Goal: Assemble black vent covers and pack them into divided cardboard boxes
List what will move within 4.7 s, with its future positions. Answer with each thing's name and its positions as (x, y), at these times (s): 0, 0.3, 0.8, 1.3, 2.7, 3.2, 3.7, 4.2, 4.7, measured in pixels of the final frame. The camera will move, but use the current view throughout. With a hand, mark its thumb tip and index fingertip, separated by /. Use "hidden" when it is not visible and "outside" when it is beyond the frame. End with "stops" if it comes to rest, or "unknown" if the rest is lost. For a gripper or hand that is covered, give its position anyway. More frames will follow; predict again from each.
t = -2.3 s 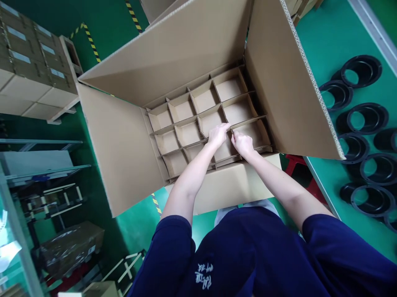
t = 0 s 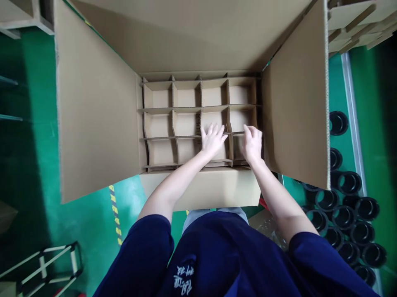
cardboard divider grid: (202, 122) (208, 121) (208, 129) (207, 129) (385, 277) stops
left hand: (226, 134)/(225, 125) (225, 140)/(224, 127) (192, 142)/(180, 129) (172, 120)/(162, 108) (162, 172)/(156, 160) unknown
right hand: (246, 137)/(244, 126) (256, 145)/(256, 131) (217, 144)/(222, 128) (205, 124)/(208, 110) (222, 223)/(224, 208) (244, 241)/(240, 235) (299, 276)/(295, 272) (287, 286)/(280, 278) outside

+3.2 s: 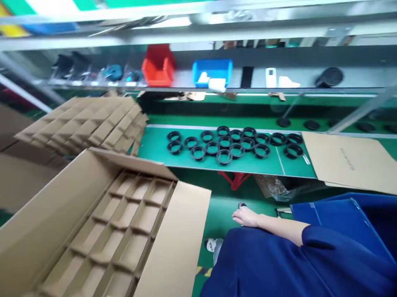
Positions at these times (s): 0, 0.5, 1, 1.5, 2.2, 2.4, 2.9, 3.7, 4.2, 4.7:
black louvered vent cover: (283, 122) (283, 122) (283, 122) (283, 122) (270, 119) (266, 128) (272, 134) (276, 135) (275, 144) (290, 151)
right hand: (233, 220)/(233, 222) (268, 179)/(268, 180) (283, 189)/(280, 192) (281, 136)/(279, 138) (273, 116)/(277, 120) (277, 122)/(275, 128) (290, 124)/(283, 131) (296, 120)/(283, 125) (276, 146)/(277, 132) (285, 149)/(295, 143)

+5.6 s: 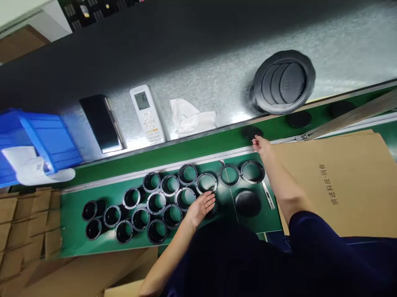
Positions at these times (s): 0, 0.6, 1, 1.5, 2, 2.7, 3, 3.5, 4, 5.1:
black louvered vent cover: (252, 133) (206, 215) (210, 235) (208, 230) (233, 187) (254, 170) stops
black louvered vent cover: (298, 119) (298, 119) (298, 119) (298, 119) (298, 119) (298, 119) (298, 119) (230, 153) (199, 226) (228, 180)
left hand: (207, 194)/(211, 192) (184, 205)/(204, 196) (187, 221)/(210, 214) (187, 219)/(212, 216) (204, 205)/(220, 200) (202, 191)/(212, 191) (200, 188)/(208, 187) (204, 180)/(211, 176) (180, 209)/(203, 199) (192, 206)/(206, 198)
right hand: (252, 134)/(255, 138) (222, 225)/(218, 211) (216, 237)/(209, 223) (211, 253)/(206, 222) (230, 204)/(235, 178) (242, 166)/(249, 153) (272, 134)/(276, 131) (232, 160)/(234, 159) (211, 223)/(205, 210) (218, 194)/(223, 171)

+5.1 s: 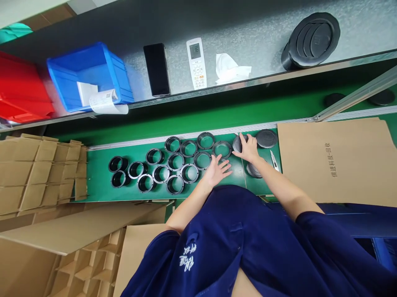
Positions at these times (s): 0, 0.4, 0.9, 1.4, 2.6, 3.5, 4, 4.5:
black louvered vent cover: (254, 169) (254, 169) (254, 169) (254, 169) (254, 169) (254, 169) (254, 170) (206, 194)
black louvered vent cover: (335, 101) (335, 101) (325, 105) hidden (218, 172) (224, 176) (229, 175) (174, 215)
black plastic vent ring: (257, 170) (257, 170) (257, 170) (257, 170) (257, 170) (257, 170) (255, 173) (209, 194)
black plastic vent ring: (223, 164) (223, 164) (223, 164) hidden hidden hidden (228, 180) (165, 231)
left hand: (212, 155)/(221, 155) (209, 155)/(217, 158) (207, 153)/(210, 154) (222, 147)/(222, 147) (199, 166)/(217, 168) (194, 188)/(199, 190) (240, 190)/(237, 169) (188, 222)/(167, 207)
right hand: (231, 155)/(238, 135) (231, 140)/(237, 128) (318, 81)/(315, 85) unknown

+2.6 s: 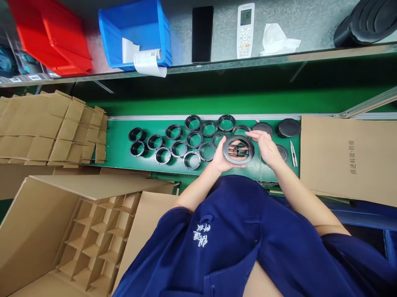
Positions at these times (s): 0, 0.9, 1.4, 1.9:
black louvered vent cover: (280, 153) (280, 153) (273, 154) (227, 166)
black louvered vent cover: (238, 149) (240, 157) (245, 157) (186, 188)
black plastic vent ring: hidden (275, 156) (273, 156) (224, 173)
black plastic vent ring: hidden hidden (245, 160) (188, 191)
left hand: (225, 137)/(243, 142) (211, 163)/(215, 166) (256, 172)/(254, 153) (205, 190)/(186, 174)
right hand: (256, 141)/(243, 137) (228, 154)/(234, 142) (267, 160)/(273, 144) (220, 175)/(213, 151)

